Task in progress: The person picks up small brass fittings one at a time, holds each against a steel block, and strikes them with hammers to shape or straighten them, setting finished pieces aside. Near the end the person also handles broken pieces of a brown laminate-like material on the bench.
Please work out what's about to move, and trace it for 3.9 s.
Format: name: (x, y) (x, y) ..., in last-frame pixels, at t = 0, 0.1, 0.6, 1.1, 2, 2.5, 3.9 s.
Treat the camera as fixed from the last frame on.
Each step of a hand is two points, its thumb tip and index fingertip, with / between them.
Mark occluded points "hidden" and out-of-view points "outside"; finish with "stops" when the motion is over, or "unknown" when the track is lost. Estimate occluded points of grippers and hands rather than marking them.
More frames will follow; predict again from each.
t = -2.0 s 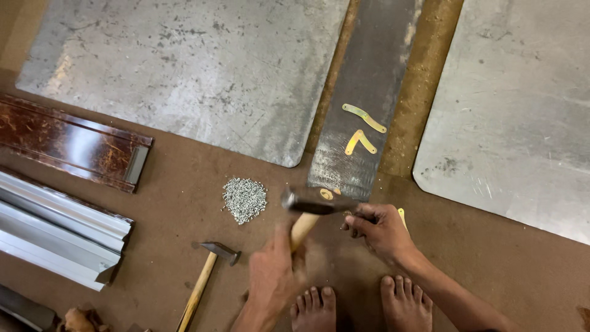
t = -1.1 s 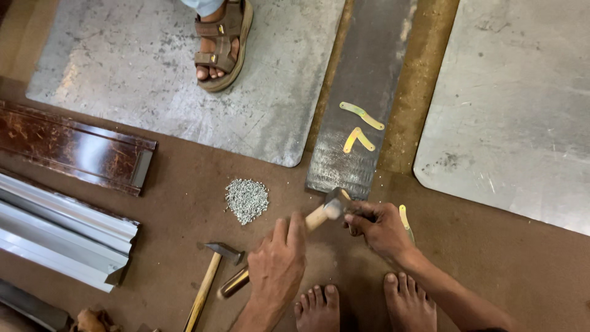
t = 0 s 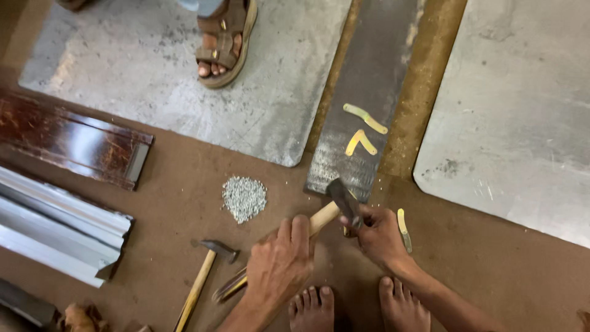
large wooden-handled hammer: (302, 232) (307, 235) (285, 248) (304, 233) (283, 254) (284, 251) (292, 221)
left hand: (311, 233)/(300, 230) (311, 238)/(299, 236) (291, 254)/(281, 248) (310, 242)/(299, 244) (251, 205)/(249, 192) (297, 236)/(276, 220) (290, 233)/(290, 221)
right hand: (343, 221)/(344, 223) (344, 219)/(340, 219) (343, 234)/(340, 227) (339, 212)/(335, 212) (349, 219)/(349, 212) (351, 216)/(346, 212) (343, 214)/(342, 213)

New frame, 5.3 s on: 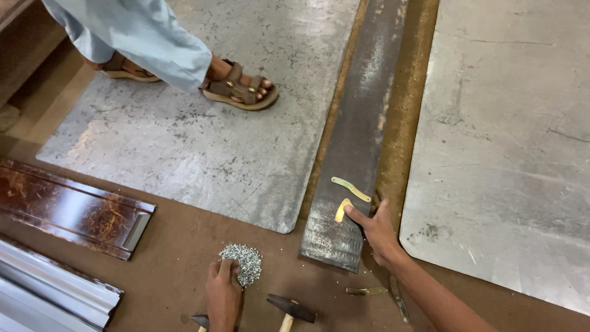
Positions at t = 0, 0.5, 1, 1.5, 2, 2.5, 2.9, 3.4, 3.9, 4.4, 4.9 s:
large wooden-handled hammer: (288, 321) (288, 321) (288, 321) (288, 321) (288, 321) outside (287, 324) (289, 301) (293, 293) (302, 308) (303, 306)
V-shaped jointed brass fitting: (346, 207) (346, 231) (346, 255) (346, 279) (348, 278) (343, 276) (341, 276) (344, 286) (337, 276) (336, 272) (336, 270)
left hand: (234, 269)/(235, 261) (343, 314)/(342, 308) (329, 331)/(326, 329) (232, 273)/(234, 269) (307, 272)/(314, 261) outside/(278, 319) outside/(277, 327) (287, 303)/(283, 284) (291, 314)/(287, 285) (299, 309)/(292, 289) (293, 313)/(288, 290)
right hand: (348, 207)/(372, 193) (341, 317)/(340, 315) outside (347, 288)/(342, 285) (349, 284)/(345, 282) (344, 281)/(339, 281) (342, 281)/(341, 283) (340, 283)/(338, 288) (340, 282)/(338, 282) (340, 286)/(341, 295) (347, 291)/(349, 299)

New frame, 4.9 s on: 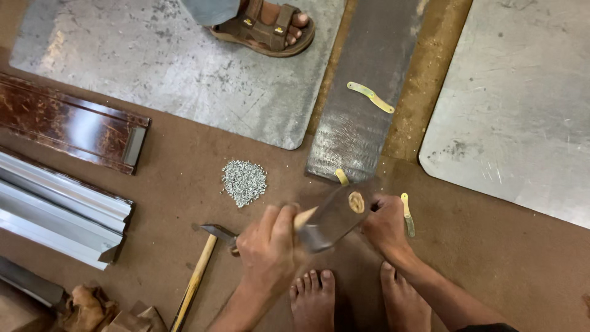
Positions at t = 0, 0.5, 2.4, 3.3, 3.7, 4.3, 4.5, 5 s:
large wooden-handled hammer: (309, 221) (299, 219) (294, 199) (290, 215) (287, 233) stops
V-shaped jointed brass fitting: (346, 184) (350, 196) hidden (344, 188) (354, 189) (352, 190) (356, 189) (347, 190)
left hand: (298, 225)/(294, 203) (318, 219)/(304, 211) (312, 192)/(301, 184) (293, 238)/(284, 232) (248, 184)/(245, 168) (301, 180)/(311, 175) (330, 176)/(338, 166) (288, 249)/(278, 240)
right hand: (356, 204)/(357, 212) (348, 196)/(347, 194) (344, 178)/(344, 189) (346, 190)/(344, 189) (356, 197)/(354, 189) (354, 194)/(350, 188) (359, 195)/(354, 190) (350, 194)/(348, 189)

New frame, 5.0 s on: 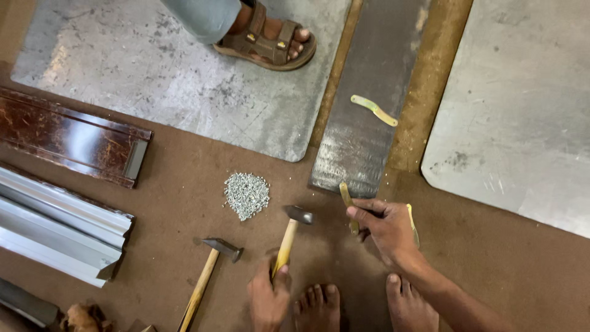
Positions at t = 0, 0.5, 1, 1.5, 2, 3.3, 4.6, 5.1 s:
large wooden-handled hammer: (285, 249) (299, 222) (309, 232) (304, 215) (293, 244) (286, 249) stops
V-shaped jointed brass fitting: (349, 206) (349, 210) (352, 220) (347, 208) (371, 218) stops
wavy greenish brass fitting: (374, 109) (374, 109) (374, 109) (374, 109) (374, 109) (374, 109) (362, 219) (354, 185)
left hand: (289, 267)/(278, 257) (293, 234)/(291, 211) (309, 242)/(302, 222) (298, 231)/(301, 212) (297, 258)/(286, 245) (246, 209)/(249, 202) (344, 218)/(349, 217) (336, 177)/(338, 168)
right hand: (353, 210)/(350, 205) (350, 209)/(349, 205) (349, 211)/(348, 208) (349, 209)/(347, 211) (372, 239)/(366, 228) (357, 230)/(353, 214) (374, 222)/(372, 226) (368, 184)/(368, 185)

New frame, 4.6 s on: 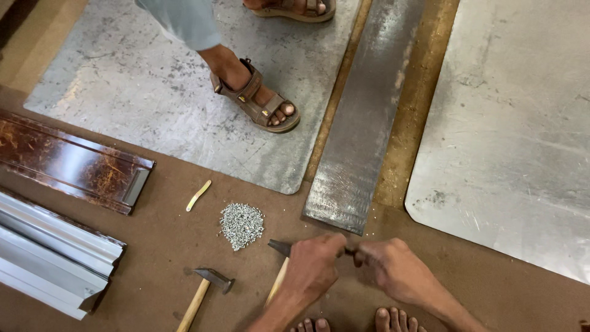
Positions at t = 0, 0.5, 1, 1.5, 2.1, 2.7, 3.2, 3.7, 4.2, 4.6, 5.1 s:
large wooden-handled hammer: (279, 277) (279, 277) (279, 277) (279, 277) (279, 277) (285, 287) (306, 260) (301, 263) (303, 266) (309, 259) (304, 245)
wavy greenish brass fitting: (350, 251) (343, 218) (345, 209) (366, 223) (345, 239) (343, 242) (344, 245) (352, 249) (353, 248) (343, 243) (340, 238)
left hand: (334, 251)/(339, 250) (327, 211)/(329, 203) (301, 201)/(298, 185) (245, 219)/(247, 213) (327, 226)/(330, 210) (291, 303)/(278, 286) (305, 278)/(295, 252) (292, 271)/(291, 251) (301, 267)/(298, 252) (309, 272)/(295, 249) (308, 252)/(295, 255)
right hand: (362, 256)/(360, 260) (356, 219)/(356, 220) (358, 219)/(356, 208) (380, 238)/(377, 227) (349, 247)/(343, 244) (346, 248)/(342, 244) (346, 250)/(341, 247) (346, 248)/(342, 247) (346, 248)/(343, 246) (344, 245)/(344, 240) (342, 243)/(342, 239)

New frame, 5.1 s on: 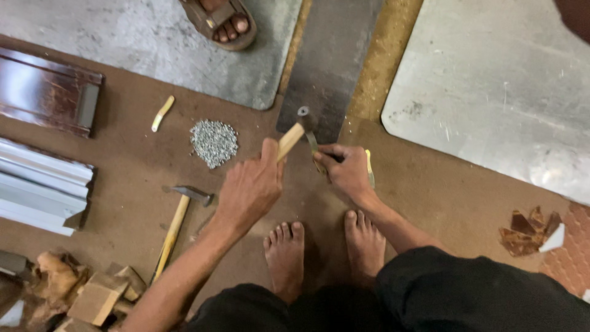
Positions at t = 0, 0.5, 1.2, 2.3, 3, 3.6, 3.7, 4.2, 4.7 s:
large wooden-handled hammer: (275, 157) (270, 169) (275, 173) (255, 198) (261, 192) (261, 169) (267, 169) (279, 178) (272, 169)
left hand: (281, 164)/(268, 167) (275, 172)/(264, 173) (281, 172)/(272, 176) (203, 140)/(204, 130) (273, 169)/(266, 157) (266, 181)/(254, 170) (271, 174)/(260, 161) (274, 177)/(270, 161) (267, 173)/(266, 162)
right hand: (317, 155)/(317, 151) (318, 158)/(317, 151) (311, 155)/(312, 165) (322, 157)/(321, 151) (320, 157)/(315, 153) (315, 155)/(313, 151) (314, 155)/(313, 153) (321, 160)/(319, 166) (319, 157)/(317, 162)

